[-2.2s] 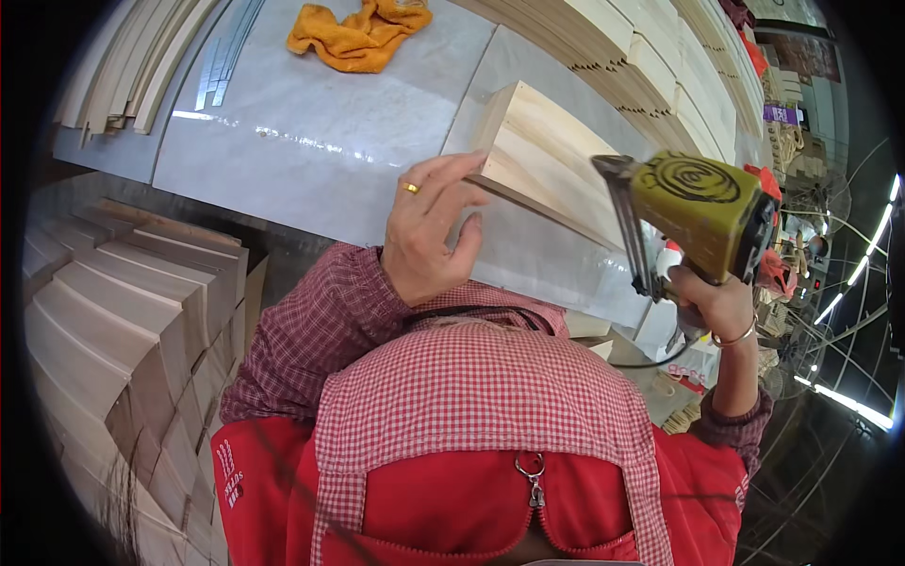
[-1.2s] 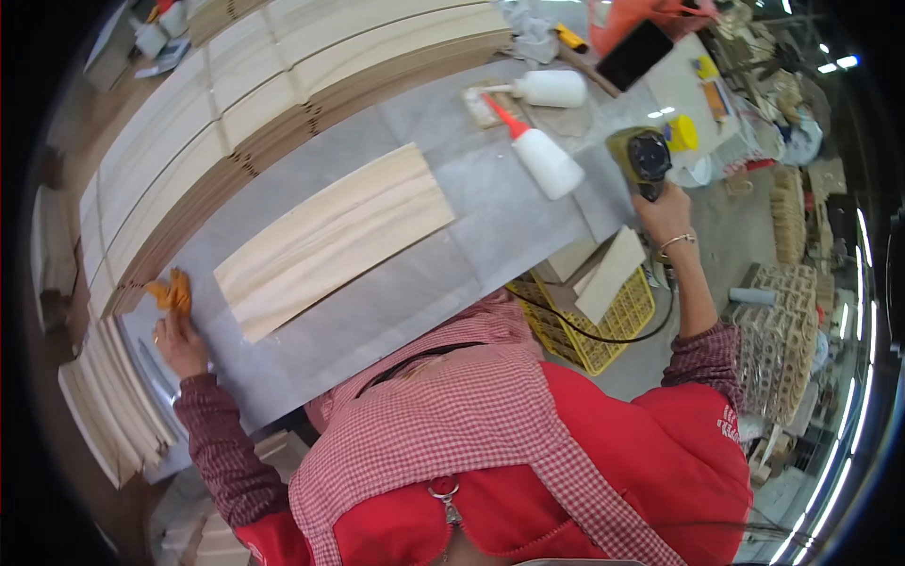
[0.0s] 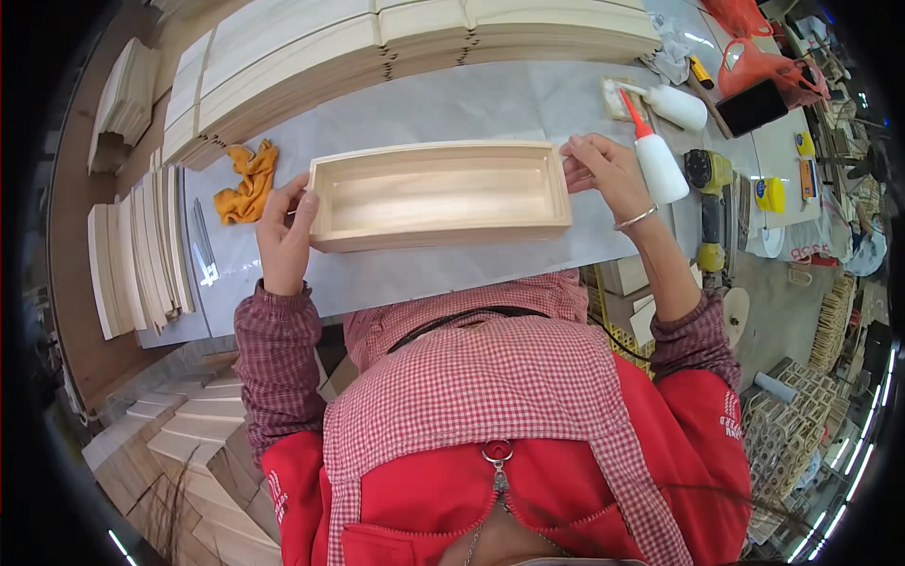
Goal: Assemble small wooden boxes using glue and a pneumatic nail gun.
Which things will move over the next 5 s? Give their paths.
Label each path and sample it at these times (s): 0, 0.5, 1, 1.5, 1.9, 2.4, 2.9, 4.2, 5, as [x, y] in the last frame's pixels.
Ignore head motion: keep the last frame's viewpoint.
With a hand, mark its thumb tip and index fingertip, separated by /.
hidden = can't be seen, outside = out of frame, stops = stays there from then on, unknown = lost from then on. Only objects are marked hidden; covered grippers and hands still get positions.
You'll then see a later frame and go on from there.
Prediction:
wooden box with bottom panel: [438, 194] [426, 203] [260, 209] [197, 531] [220, 526] [202, 490] hidden hidden hidden
white glue bottle with white nozzle: [676, 106] [676, 106] [676, 106] [676, 106] [676, 106] [676, 106] [676, 106] [530, 53] outside
left hand: [304, 192]/[309, 179] [357, 235]/[353, 217] [421, 247]/[400, 247] [250, 525]/[236, 527] [256, 525]/[248, 528] [246, 532]/[219, 530] [267, 291]/[245, 256] [545, 69]/[517, 22] outside
right hand: [574, 137]/[566, 155] [508, 167]/[503, 141] [330, 178]/[329, 168] [297, 270]/[288, 261] [351, 252]/[349, 248] [407, 210]/[403, 205] [675, 98]/[673, 98] [572, 63]/[535, 38] unknown

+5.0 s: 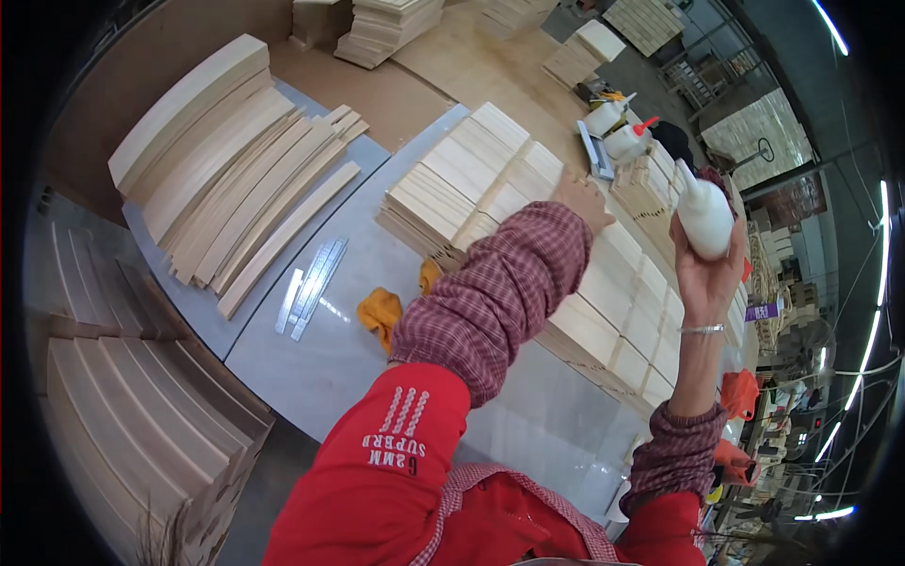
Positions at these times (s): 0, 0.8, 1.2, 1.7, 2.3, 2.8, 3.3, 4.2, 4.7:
white glue bottle with white nozzle: [703, 214] [500, 122] [486, 124] [491, 117] [506, 100] [528, 90] [542, 84] [580, 84] [609, 168]
left hand: [606, 212]/[592, 198] [617, 185]/[613, 178] [598, 168]/[617, 161] [620, 188]/[612, 160] [616, 202]/[615, 190] [613, 212]/[607, 204] [610, 213]/[601, 204] [610, 213]/[598, 203] [598, 236]/[588, 207]
right hand: [737, 220]/[711, 200] [485, 82]/[490, 88] [460, 88]/[468, 93] [465, 87]/[476, 94] [484, 72]/[499, 76] [512, 60]/[527, 66] [531, 59]/[547, 62] [581, 61]/[597, 71] [632, 162]/[627, 164]

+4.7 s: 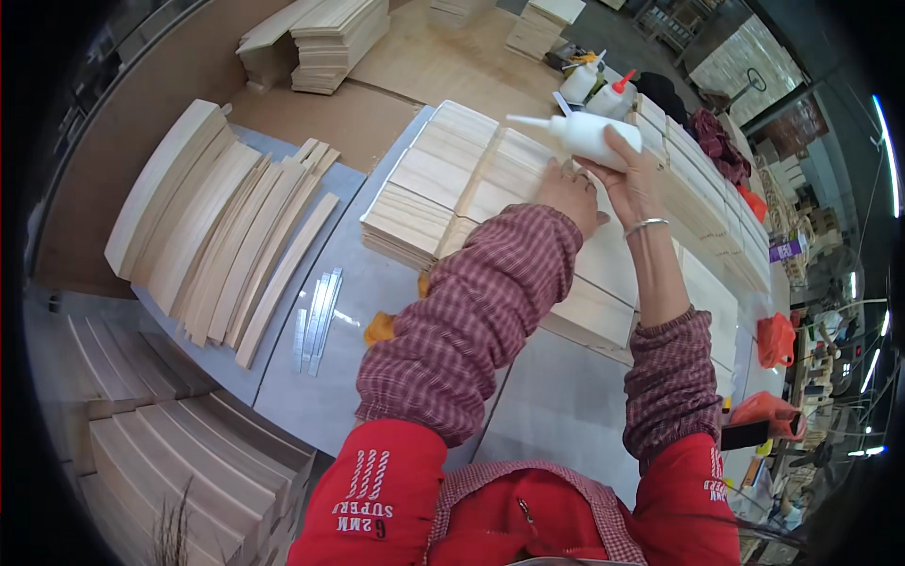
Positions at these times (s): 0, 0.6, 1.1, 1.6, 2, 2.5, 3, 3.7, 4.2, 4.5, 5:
white glue bottle with white nozzle: [594, 137] [568, 142] [556, 166] [546, 192] [540, 212] [527, 259] [577, 277] [688, 263] [679, 254] [677, 276] [676, 319]
left hand: [597, 211]/[581, 183] [554, 313]/[540, 260] [546, 306]/[542, 256] [541, 299]/[540, 253] [542, 296]/[544, 255] [536, 293]/[540, 253] [518, 304]/[522, 269] [593, 241]/[581, 205] [594, 241]/[584, 207] unknown
right hand: [612, 128]/[610, 130] [563, 140]/[602, 139] [557, 166]/[590, 168] [544, 194]/[583, 191] [530, 215]/[582, 200] [514, 268]/[571, 240] [612, 286]/[606, 262] [701, 258]/[693, 263] [687, 249]/[692, 264] [688, 274]/[693, 285] [683, 319]/[691, 326]

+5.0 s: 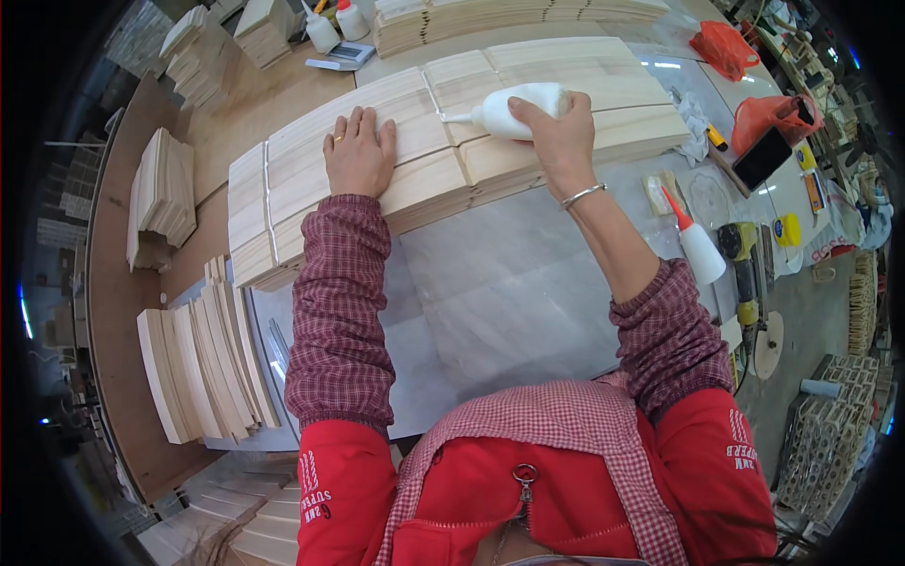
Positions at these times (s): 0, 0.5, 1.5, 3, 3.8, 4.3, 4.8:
white glue bottle with white nozzle: [520, 110] [550, 160] [550, 50] [610, 137] [710, 179] [698, 187] [705, 185]
grooved foldable wooden strip: [462, 166] [462, 166] [462, 166] [462, 166] [462, 166] [462, 166] [438, 167]
right hand: [517, 105]/[553, 101] [549, 155]/[580, 146] [555, 33]/[571, 50] [612, 130]/[635, 132] [740, 165]/[716, 163] [712, 166]/[702, 175] [652, 136]/[637, 153]

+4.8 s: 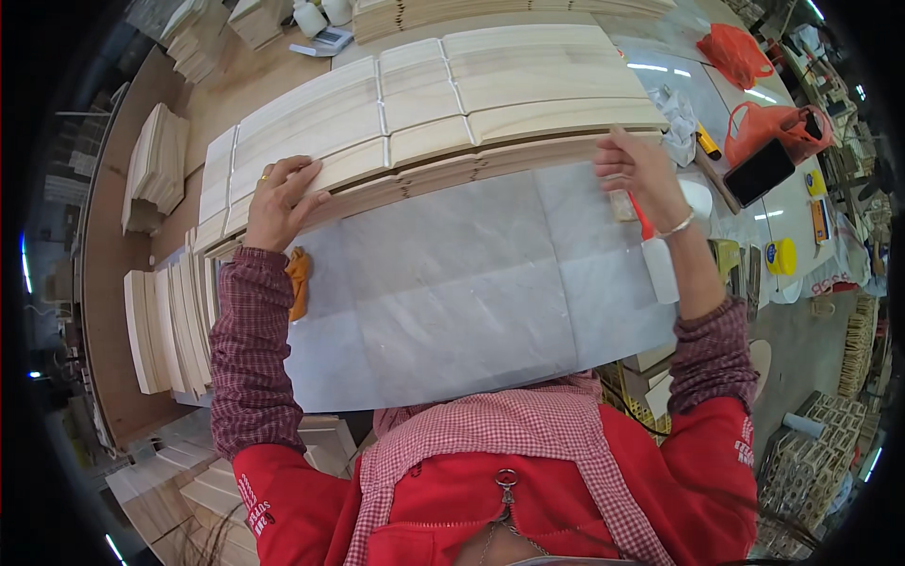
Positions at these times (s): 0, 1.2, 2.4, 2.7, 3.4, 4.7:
grooved foldable wooden strip: [387, 151] [451, 287] [434, 313] [399, 308] [379, 331] [449, 303]
left hand: [324, 196]/[319, 167] [273, 326]/[278, 316] [288, 348]/[282, 340] [332, 341]/[322, 332] [365, 351]/[330, 308] [364, 357]/[336, 300]
right hand: [615, 129]/[599, 147] [620, 253]/[615, 252] [516, 274]/[494, 228] [482, 303]/[422, 274] [466, 322]/[428, 287] [577, 267]/[572, 218]

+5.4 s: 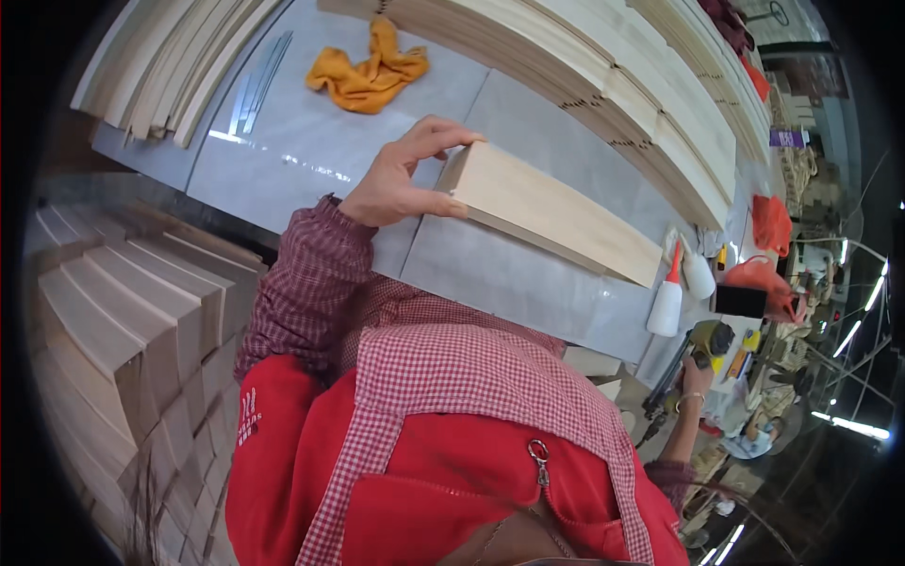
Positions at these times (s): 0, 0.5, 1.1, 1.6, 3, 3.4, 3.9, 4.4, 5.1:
yellow-green pneumatic nail gun: [699, 357] [698, 244] [617, 187] [614, 189] [650, 263] [642, 261] [663, 270] [698, 342] [674, 318]
grooved foldable wooden strip: [552, 212] [555, 209] [536, 213] [534, 210] [545, 205] [536, 202] [534, 207] [534, 207] [545, 183]
left hand: [461, 212]/[479, 142] [475, 223]/[496, 150] [477, 225]/[500, 153] [477, 227]/[501, 151] [482, 223]/[495, 152] [472, 246]/[481, 177] [402, 131]/[410, 88] [340, 85]/[332, 79] [436, 106]/[431, 98]
right hand: [689, 364]/[693, 362] [679, 299]/[683, 283] [606, 256]/[614, 247] [610, 269]/[618, 257] [619, 331]/[626, 315] [617, 320]/[622, 316] [640, 321]/[643, 309] [681, 351]/[682, 353] [659, 319]/[676, 324]

